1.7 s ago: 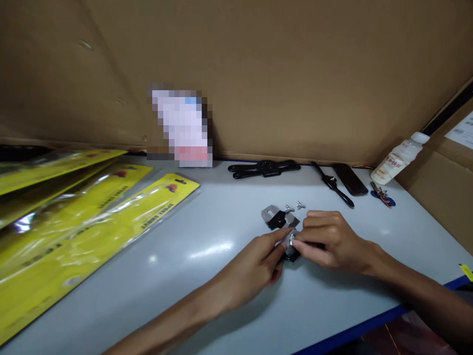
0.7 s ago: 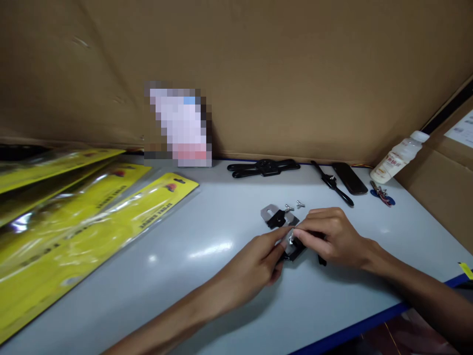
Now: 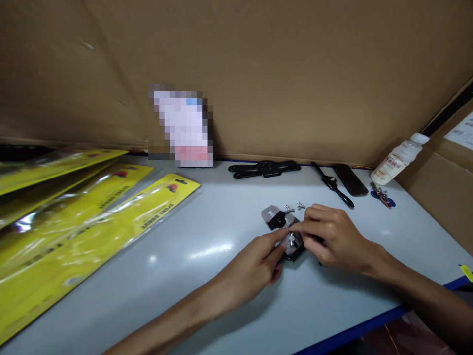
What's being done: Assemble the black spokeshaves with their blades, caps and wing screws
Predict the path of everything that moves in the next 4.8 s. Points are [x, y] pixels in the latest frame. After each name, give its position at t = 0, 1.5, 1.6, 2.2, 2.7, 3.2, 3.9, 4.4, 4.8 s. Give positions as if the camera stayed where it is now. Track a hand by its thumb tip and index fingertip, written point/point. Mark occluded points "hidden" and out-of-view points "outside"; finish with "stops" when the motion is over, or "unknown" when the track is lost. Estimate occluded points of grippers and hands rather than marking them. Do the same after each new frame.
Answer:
left hand: [293, 241]/[301, 249] [293, 242]/[301, 249] [292, 243]/[301, 250] [293, 242]/[301, 250] [292, 242]/[298, 252] [292, 243]/[301, 251] [292, 243]/[292, 259] [292, 242]/[299, 251] [292, 243]/[296, 258]
right hand: [304, 232]/[290, 235] [301, 233]/[288, 236] [294, 241]/[287, 237] [293, 239]/[287, 236] [299, 231]/[291, 237] [293, 240]/[288, 235] [293, 239]/[290, 246] [296, 240]/[287, 235] [298, 239]/[288, 248]

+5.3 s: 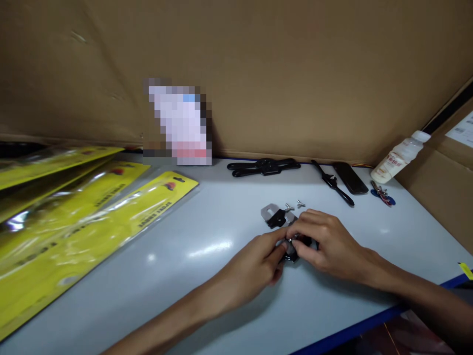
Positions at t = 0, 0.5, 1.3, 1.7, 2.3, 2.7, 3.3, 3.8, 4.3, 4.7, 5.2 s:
black spokeshave with blade: [292, 252] [292, 252] [291, 255] [291, 252] [295, 248] [293, 241] [288, 236] [291, 250] [296, 243] [297, 245] [290, 228]
silver wing screw: [289, 240] [292, 240] [292, 237] [292, 235] [300, 225] [322, 188] [319, 195] [319, 195] [318, 197] [318, 198] [322, 198]
black spokeshave cap: hidden hidden hidden hidden hidden [318, 232] [315, 229] [295, 241] [295, 238] [296, 241] [287, 223]
left hand: [292, 242]/[293, 258] [294, 244]/[300, 251] [293, 245]/[297, 257] [292, 242]/[297, 252] [294, 246]/[299, 251] [293, 239]/[296, 242] [288, 231]/[287, 242] [294, 241]/[295, 253] [296, 242]/[296, 252] [296, 245]/[298, 249] [293, 226]/[291, 237]
right hand: [293, 240]/[290, 244] [296, 240]/[288, 246] [286, 241]/[293, 244] [293, 240]/[290, 239] [306, 221]/[297, 225] [323, 191]/[319, 189] [314, 235]/[316, 229] [298, 239]/[292, 238] [318, 193]/[315, 198] [319, 198]/[319, 201] [311, 227]/[335, 237]

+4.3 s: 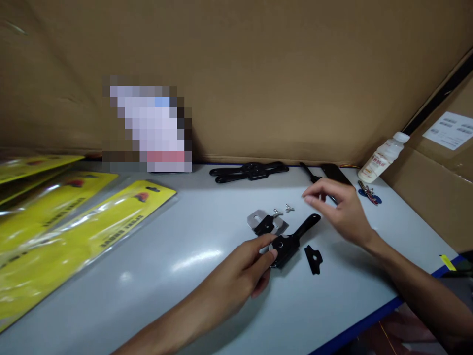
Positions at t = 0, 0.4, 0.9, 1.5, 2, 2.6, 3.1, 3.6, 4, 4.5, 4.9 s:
black spokeshave with blade: [285, 250] [287, 253] [278, 236] [280, 238] [280, 240] [280, 241] [282, 245] [282, 257] stops
silver wing screw: [308, 200] [308, 201] [310, 202] [310, 202] [312, 202] [314, 202] [296, 220] [274, 242] [275, 240] hidden hidden
black spokeshave cap: [283, 247] [285, 249] [274, 232] [274, 234] [273, 235] [275, 237] [278, 239] [278, 250] [277, 250] [280, 253] [280, 254]
left hand: [285, 250]/[286, 260] [285, 254]/[288, 257] [280, 235]/[280, 245] [277, 237]/[279, 246] [279, 241]/[271, 259] [278, 240]/[280, 245] [282, 244]/[284, 250] [283, 249]/[283, 259] [285, 251]/[288, 251] [282, 248]/[291, 244] [282, 253]/[291, 246]
right hand: [305, 198]/[303, 203] [309, 201]/[308, 205] [299, 233]/[324, 241] [286, 242]/[289, 256] [306, 230]/[317, 240] [319, 205]/[316, 208] [299, 220]/[296, 223] [281, 239]/[273, 249] [282, 237]/[273, 246] [280, 241]/[278, 247] [279, 237]/[285, 249]

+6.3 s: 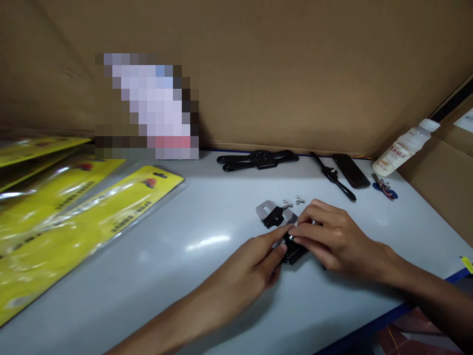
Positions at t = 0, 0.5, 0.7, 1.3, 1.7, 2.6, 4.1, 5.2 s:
right hand: [298, 237]/[290, 240] [292, 234]/[292, 243] [294, 235]/[297, 241] [297, 236]/[307, 251] [296, 239]/[307, 254] [298, 240]/[295, 245] [299, 245]/[297, 251] [303, 246]/[302, 257]

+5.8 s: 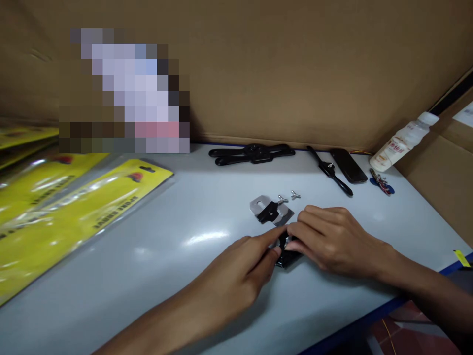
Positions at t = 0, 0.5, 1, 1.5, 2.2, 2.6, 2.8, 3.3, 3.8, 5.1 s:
black spokeshave with blade: [287, 253] [291, 239] [313, 177] [292, 220] [288, 234] [289, 235] [288, 235] [288, 231] [329, 163] [318, 167]
silver wing screw: [287, 243] [290, 235] [315, 171] [292, 214] [290, 226] [291, 226] [290, 226] [289, 223] [334, 160] hidden
black spokeshave cap: [285, 247] [290, 236] [315, 174] [292, 217] [289, 229] [290, 230] [289, 230] [288, 227] [332, 161] hidden
left hand: [289, 248]/[293, 255] [287, 236]/[284, 214] [240, 195]/[247, 191] [272, 234]/[264, 223] [268, 242]/[248, 241] [267, 242]/[248, 243] [267, 242]/[248, 243] [268, 240]/[250, 239] [230, 183]/[228, 174] [252, 161]/[244, 159]
right hand: [286, 244]/[294, 239] [292, 214]/[306, 225] [326, 166]/[328, 181] [301, 196]/[315, 219] [297, 227]/[320, 244] [298, 231]/[321, 243] [296, 231]/[322, 242] [301, 232]/[321, 241] [331, 173]/[339, 183] [314, 183]/[312, 188]

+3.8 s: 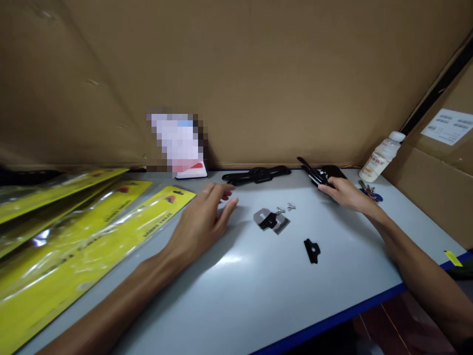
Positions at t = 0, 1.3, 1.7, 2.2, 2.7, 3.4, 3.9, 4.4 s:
black spokeshave cap: [312, 250] [312, 250] [312, 250] [315, 250] [301, 227] hidden hidden [303, 214]
black spokeshave body: [259, 177] [261, 174] [264, 182] [257, 190] [243, 205] [229, 197] [223, 197] [236, 201]
slotted steel blade: [261, 216] [261, 216] [261, 216] [261, 216] [261, 216] [261, 216] [265, 204] [293, 191]
left hand: [237, 199]/[235, 192] [254, 181]/[248, 179] [261, 190]/[251, 190] unknown
right hand: [320, 186]/[329, 194] [305, 195]/[305, 200] [301, 209]/[305, 215] [318, 263]/[316, 244] [298, 234]/[304, 232] [285, 208]/[286, 198] [264, 208]/[264, 190] [295, 187]/[285, 188]

